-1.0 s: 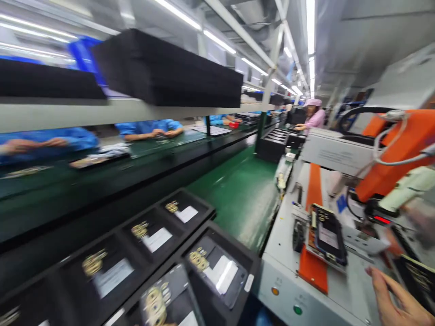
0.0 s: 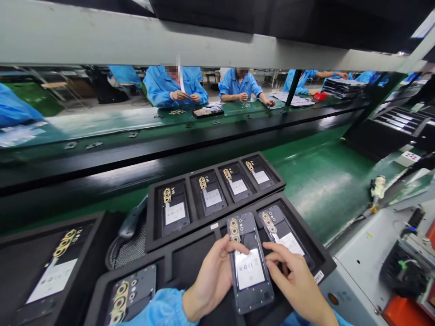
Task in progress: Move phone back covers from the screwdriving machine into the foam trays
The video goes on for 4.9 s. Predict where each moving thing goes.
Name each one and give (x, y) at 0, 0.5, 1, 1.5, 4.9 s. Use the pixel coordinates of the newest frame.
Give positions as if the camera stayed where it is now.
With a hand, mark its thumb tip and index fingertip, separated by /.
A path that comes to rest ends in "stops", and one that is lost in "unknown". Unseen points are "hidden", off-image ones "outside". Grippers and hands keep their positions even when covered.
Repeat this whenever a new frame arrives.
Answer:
black phone back cover: (249, 263) (246, 263) (246, 268) (249, 273) hidden
left hand: (234, 235)/(246, 254) (234, 238)/(248, 259) (234, 250)/(248, 285) (234, 258)/(246, 302) unknown
right hand: (267, 261)/(258, 247) (267, 260)/(262, 250) (269, 261)/(265, 257) (270, 260)/(269, 263) unknown

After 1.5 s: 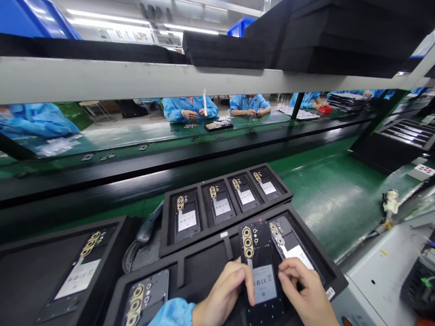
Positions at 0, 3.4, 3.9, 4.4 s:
black phone back cover: (262, 274) hidden (201, 303) (201, 303)
black phone back cover: hidden hidden (305, 305) (260, 273)

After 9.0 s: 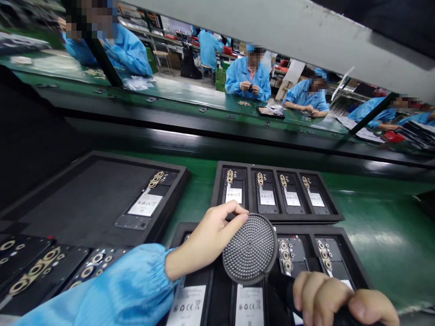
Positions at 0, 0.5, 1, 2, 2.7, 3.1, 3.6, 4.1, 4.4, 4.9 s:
round perforated screw tray: (249, 248) (252, 247) (247, 229) (243, 224) (245, 230) (245, 230) (244, 228) stops
dark electric screwdriver: hidden outside outside (434, 268) (342, 262) (345, 262) (360, 278) (384, 233) (376, 233) (374, 232)
left hand: (249, 213)/(249, 221) (253, 215)/(248, 220) (247, 203)/(237, 206) (239, 200)/(233, 203) (238, 202)/(238, 206) stops

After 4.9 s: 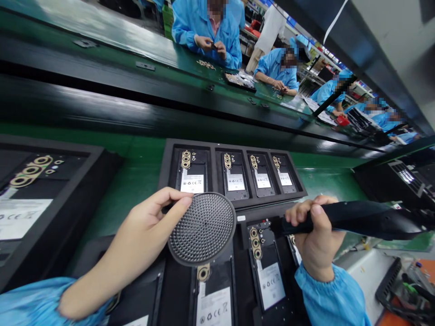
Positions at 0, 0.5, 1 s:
right hand: (311, 204)/(317, 205) (311, 204)/(317, 207) (299, 205)/(306, 209)

